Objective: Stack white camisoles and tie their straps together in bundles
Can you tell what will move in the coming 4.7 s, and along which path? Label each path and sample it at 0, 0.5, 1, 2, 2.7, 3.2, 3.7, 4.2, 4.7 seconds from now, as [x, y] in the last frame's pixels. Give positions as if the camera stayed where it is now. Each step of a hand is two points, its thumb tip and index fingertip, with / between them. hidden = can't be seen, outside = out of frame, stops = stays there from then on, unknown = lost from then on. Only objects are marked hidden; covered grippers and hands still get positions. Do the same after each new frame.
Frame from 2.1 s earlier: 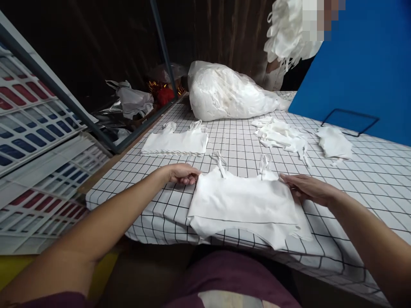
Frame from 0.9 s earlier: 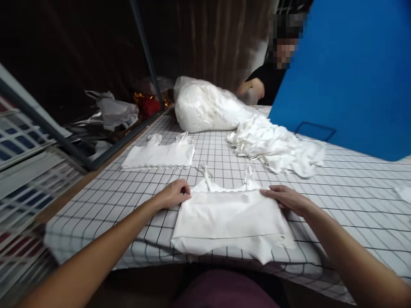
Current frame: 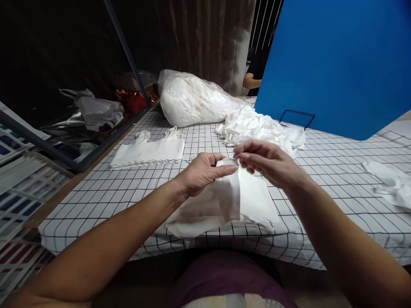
white camisole: [222, 198] [194, 136] [202, 127] [221, 190] [228, 196] [221, 197] [224, 196] [220, 198] [231, 196]
left hand: [246, 169]/[239, 169] [188, 36]/[202, 31] [157, 80]/[155, 80] [176, 208]/[188, 200] [176, 195]/[176, 199] [180, 188]/[177, 191] [198, 201]/[197, 181] [183, 184]/[185, 182] [185, 183]/[184, 187]
right hand: [241, 158]/[234, 155] [237, 188]/[220, 183] [254, 103]/[255, 104] [272, 206]/[268, 203] [272, 206]/[267, 187] [260, 208]/[257, 188] [255, 209]/[257, 186] [263, 185]/[261, 176] [261, 180]/[260, 178]

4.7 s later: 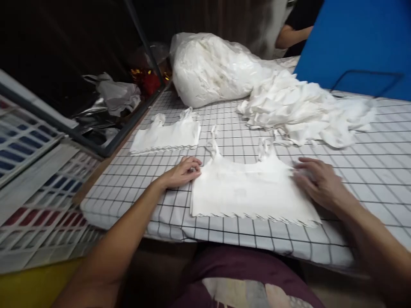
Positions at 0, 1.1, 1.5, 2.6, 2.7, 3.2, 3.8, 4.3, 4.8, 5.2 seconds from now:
white camisole: [252, 190] [244, 191] [246, 190] [236, 189] [237, 189] [237, 189] [238, 187] [235, 184] [241, 185] [242, 189]
left hand: [199, 173]/[197, 177] [200, 172]/[194, 174] [197, 172]/[192, 174] [283, 176]/[283, 166] [283, 177]/[281, 168] [284, 178]/[282, 164] [279, 176]/[290, 156] [281, 177]/[291, 154] [284, 179]/[292, 152] [267, 155]/[277, 154]
right hand: [293, 172]/[290, 170] [301, 199]/[298, 183] [292, 205]/[290, 185] [274, 150]/[278, 155] [268, 152]/[274, 154] [306, 103]/[294, 114] [291, 172]/[292, 178] [301, 210]/[294, 215] [319, 195]/[308, 195] [278, 146]/[275, 147]

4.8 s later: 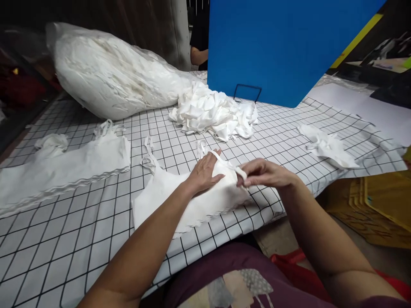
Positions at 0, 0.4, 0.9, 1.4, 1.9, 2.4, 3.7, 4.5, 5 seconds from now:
white camisole: [189, 196] [192, 198] [195, 197] [195, 197] [198, 199] [196, 200] stops
left hand: [223, 174]/[222, 150] [205, 158]/[212, 155] [207, 159]/[208, 161] [208, 160]/[208, 165] [203, 163]/[205, 168] [205, 178]/[201, 179] [206, 178]/[203, 180] [206, 178]/[202, 179] [209, 178]/[208, 162]
right hand: [242, 182]/[237, 185] [210, 148]/[208, 149] [207, 151]/[207, 153] [211, 143]/[212, 145] [204, 160]/[203, 162] [204, 168]/[204, 170] [206, 173]/[207, 176] [202, 139]/[200, 141] [196, 140]/[203, 139]

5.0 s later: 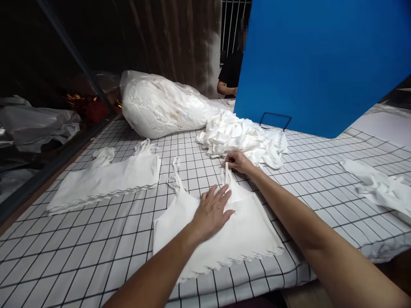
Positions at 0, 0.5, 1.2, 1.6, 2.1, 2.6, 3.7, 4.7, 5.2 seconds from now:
white camisole: [215, 231] [221, 231] [208, 233] [218, 234] [212, 236] [212, 240] [213, 234] [213, 239] [212, 243]
left hand: [233, 210]/[233, 191] [232, 206]/[229, 189] [194, 214]/[196, 195] [195, 214]/[196, 195] [194, 213]/[195, 203] [193, 213]/[196, 195] [192, 214]/[196, 203] [193, 216]/[196, 196] [196, 214]/[196, 196]
right hand: [222, 165]/[229, 164] [219, 159]/[219, 159] [175, 161]/[178, 157] [212, 251]/[213, 251] [186, 200]/[190, 199] [197, 251]/[206, 252] [179, 206]/[186, 203] [174, 220]/[187, 220] [197, 247]/[205, 254]

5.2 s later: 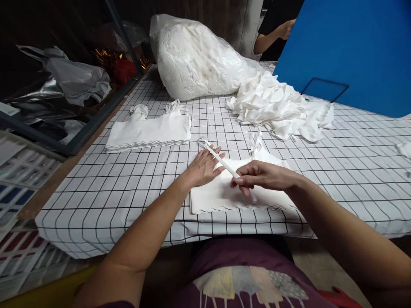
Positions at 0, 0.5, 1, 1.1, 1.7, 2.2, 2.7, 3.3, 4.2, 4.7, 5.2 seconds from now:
white camisole: [241, 188] [250, 185] [256, 174] [257, 173] [264, 176] [258, 174] [250, 178] [247, 178] [247, 179] [246, 181] [249, 178]
left hand: [225, 168]/[224, 155] [226, 166]/[225, 147] [198, 142]/[199, 130] [198, 142]/[199, 130] [210, 149]/[209, 149] [216, 154]/[215, 158] [216, 168]/[213, 167] [217, 171]/[208, 171] stops
right hand: [237, 183]/[239, 192] [244, 155]/[233, 162] [223, 159]/[221, 161] [223, 162]/[221, 164] [221, 152]/[221, 155] [221, 146]/[219, 146] [218, 159]/[218, 161] [216, 164]/[217, 166] [217, 165]/[217, 167] [218, 166]/[219, 169] [210, 132]/[210, 133]

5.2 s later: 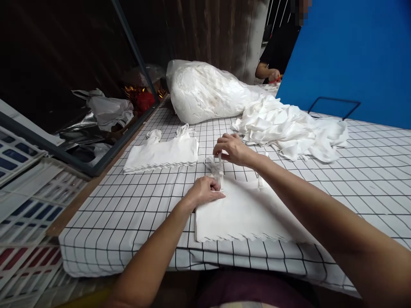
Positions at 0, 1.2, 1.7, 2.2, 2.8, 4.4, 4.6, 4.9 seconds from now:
white camisole: [249, 212] [285, 221] stops
white camisole: hidden [281, 133] [333, 129] outside [268, 222] [284, 216] [281, 211] [252, 221]
left hand: [225, 196]/[217, 195] [228, 192]/[228, 176] [237, 178]/[235, 170] [382, 246]/[370, 232] [248, 210]/[240, 208] [238, 208]/[234, 206] [222, 198]/[222, 194] [222, 196]/[224, 195]
right hand: [216, 156]/[216, 157] [264, 148]/[271, 146] [378, 99]/[370, 117] unknown

